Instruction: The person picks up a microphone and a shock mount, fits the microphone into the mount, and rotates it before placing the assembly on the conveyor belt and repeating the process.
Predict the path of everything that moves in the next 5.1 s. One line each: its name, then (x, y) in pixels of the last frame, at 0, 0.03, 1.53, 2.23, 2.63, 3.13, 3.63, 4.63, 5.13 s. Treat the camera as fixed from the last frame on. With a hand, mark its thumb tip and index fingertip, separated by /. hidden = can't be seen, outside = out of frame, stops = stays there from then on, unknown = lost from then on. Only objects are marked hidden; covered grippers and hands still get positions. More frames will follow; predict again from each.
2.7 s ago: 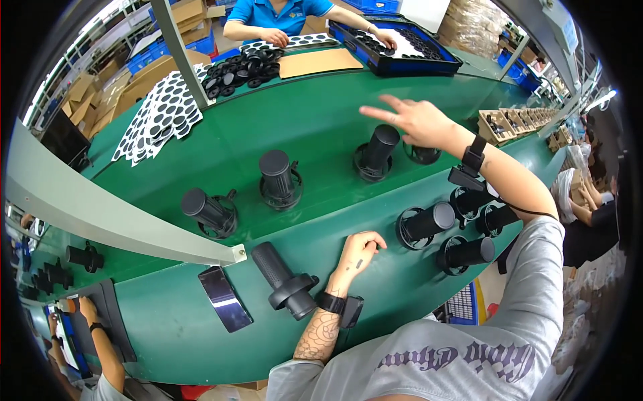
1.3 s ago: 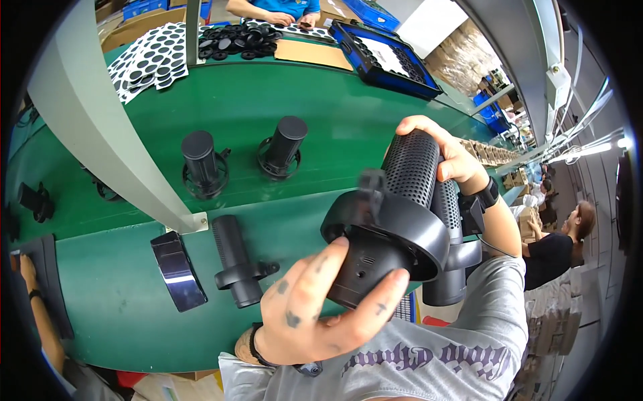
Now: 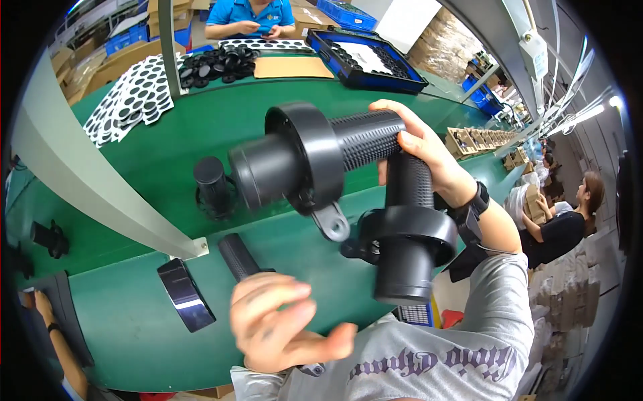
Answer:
black microphone with shock mount: (313, 155) (311, 144) (336, 68) (317, 135) (342, 129) (374, 124) (514, 150) (472, 188) (474, 188)
black microphone with shock mount: (407, 229) (399, 222) (391, 227) (383, 240) (394, 249) (423, 243) (525, 197) (468, 221) (470, 224)
left hand: (364, 314)/(320, 300) (373, 313)/(324, 289) (373, 288)/(411, 293) (378, 303)/(402, 292) (384, 311)/(405, 304) (391, 318)/(408, 316) (302, 282)/(344, 270) (320, 287)/(338, 277) (335, 280)/(354, 266)
right hand: (406, 135)/(371, 107) (402, 131)/(371, 104) (425, 106)/(382, 98) (412, 113)/(367, 134) (420, 119)/(377, 151) (530, 129)/(482, 111) (538, 153)/(544, 146) (476, 188)/(489, 182) (480, 199)/(486, 195)

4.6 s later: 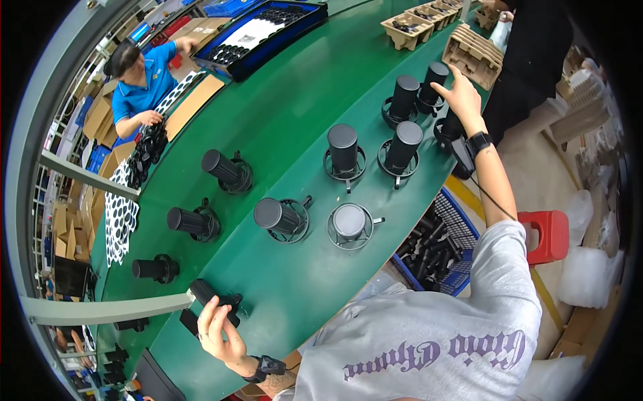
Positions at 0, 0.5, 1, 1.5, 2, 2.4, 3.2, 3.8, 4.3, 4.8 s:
black microphone with shock mount: (433, 87) (418, 89) stops
black microphone with shock mount: (227, 171) (227, 171) (227, 171) (227, 171) (227, 171) (269, 169) (267, 233) (286, 236) (289, 246) (286, 257)
black microphone with shock mount: (194, 222) (194, 222) (194, 222) (194, 222) (194, 222) (211, 208) (162, 293) (159, 300) (164, 300) (172, 314)
left hand: (220, 315)/(222, 306) (234, 305)/(235, 293) (183, 316)/(176, 309) (162, 336)/(156, 332) (168, 336)/(156, 332) (170, 335)/(159, 330) (195, 332)/(159, 312) (194, 340)/(165, 340) (221, 341)/(212, 351) (223, 353)/(225, 349)
right hand: (434, 84)/(449, 66) (450, 94)/(459, 83) (351, 54)/(329, 35) (256, 141)/(232, 129) (238, 139)/(189, 146) (229, 187)/(199, 190) (167, 247)/(138, 216) (152, 257)/(146, 205) (145, 261)/(150, 215) (144, 275)/(159, 231)

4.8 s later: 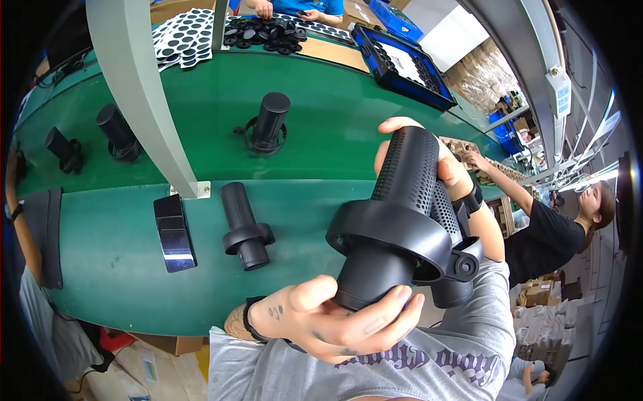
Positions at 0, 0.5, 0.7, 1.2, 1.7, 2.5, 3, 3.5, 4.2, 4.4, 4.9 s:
black microphone with shock mount: (452, 246) (410, 203) (417, 210) (426, 210) (423, 235) (498, 171) (499, 191) (484, 200) (496, 211) (516, 211) (495, 256)
black microphone with shock mount: (392, 223) (363, 110) (365, 117) (387, 123) (399, 152) (484, 142) (466, 164) (444, 183) stops
left hand: (388, 301)/(396, 296) (391, 273)/(357, 230) (388, 274)/(369, 246) (376, 280)/(408, 285) (374, 301)/(396, 308) (340, 292)/(344, 286) (316, 255)/(324, 250) (302, 270)/(308, 261) (298, 257)/(304, 252) (298, 251)/(302, 248) (310, 250)/(322, 248)
right hand: (452, 172)/(377, 127) (437, 107)/(415, 83) (442, 111)/(417, 84) (461, 104)/(415, 93) (447, 137)/(414, 104) (512, 141)/(524, 104) (468, 165)/(468, 142) (450, 187)/(447, 168) (467, 191)/(475, 170) (499, 196)/(510, 186) (471, 244)/(475, 242)

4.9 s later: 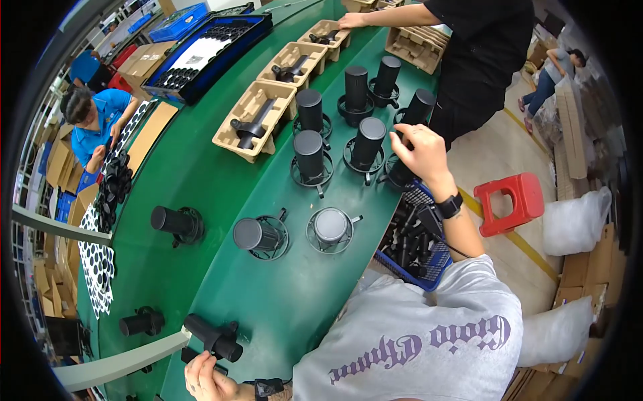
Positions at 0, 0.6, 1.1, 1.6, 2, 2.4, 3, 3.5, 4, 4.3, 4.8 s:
black microphone with shock mount: (402, 168) (404, 171) (398, 159) (398, 155) stops
black microphone with shock mount: (178, 224) (178, 224) (178, 224) (178, 224) (178, 224) (178, 224) (178, 224) (209, 183) (234, 290) (228, 311) (228, 331)
left hand: (205, 364)/(210, 356) (218, 368)/(217, 361) (221, 365)/(221, 358) (220, 358)/(221, 353) (231, 333)/(237, 327) (220, 272)/(216, 260) (208, 207)/(213, 208) (202, 202)/(201, 209) (252, 329)/(240, 335) (244, 360)/(225, 367) (237, 373)/(179, 360)
right hand: (396, 134)/(399, 128) (412, 136)/(413, 135) (405, 130)/(404, 128) (414, 145)/(417, 121) (425, 144)/(427, 131) (436, 155)/(432, 139) (450, 164)/(439, 133) (373, 200)/(350, 184) (275, 224)/(248, 222) (267, 241)/(245, 244) (260, 270)/(238, 250)

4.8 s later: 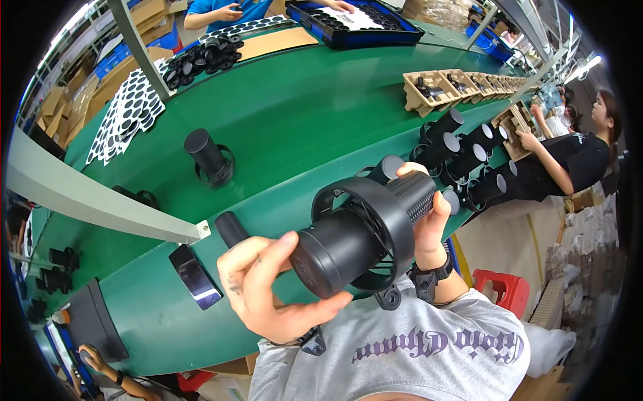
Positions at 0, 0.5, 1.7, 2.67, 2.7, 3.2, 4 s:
black microphone with shock mount: (364, 233) (375, 237) (382, 274) (339, 268) (334, 264) (337, 270) (289, 316)
left hand: (354, 286)/(286, 236) (360, 289)/(332, 267) (386, 345)/(404, 350) (318, 364)/(327, 362) (291, 367)/(299, 365) (261, 306)/(260, 296) (302, 301)/(291, 271)
right hand: (443, 188)/(401, 168) (447, 197)/(407, 158) (427, 224)/(395, 202) (405, 221)/(392, 201) (403, 224)/(391, 201) (385, 189)/(383, 175) (345, 181)/(353, 184)

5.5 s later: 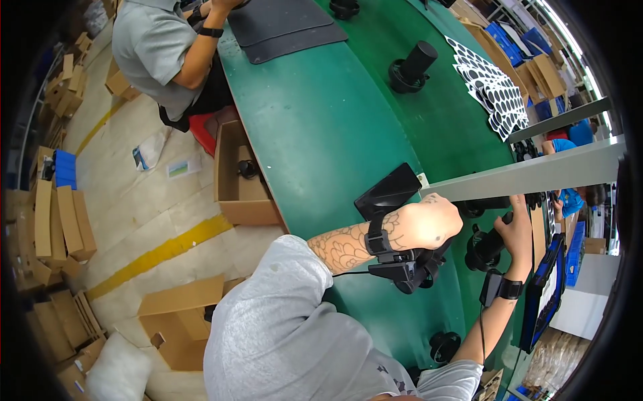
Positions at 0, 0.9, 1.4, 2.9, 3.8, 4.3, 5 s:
black microphone with shock mount: (420, 269) (424, 234) (417, 236) (471, 238) stops
black microphone with shock mount: (486, 247) (478, 251) (472, 257) (454, 347) (443, 363) (437, 348) (434, 345)
black microphone with shock mount: (482, 206) (478, 211) (482, 213) (524, 294) (492, 330) (483, 319) (481, 317)
left hand: (434, 233)/(429, 230) (424, 215)/(438, 214) (424, 218)/(442, 218) (462, 310)/(509, 257) (428, 342)/(468, 338) (447, 295)/(470, 298) (446, 292)/(465, 295)
right hand: (503, 219)/(513, 182) (495, 218)/(512, 189) (492, 220)/(511, 192) (511, 329)/(517, 291) (504, 330)/(495, 288) (491, 310)/(481, 282) (491, 309)/(479, 279)

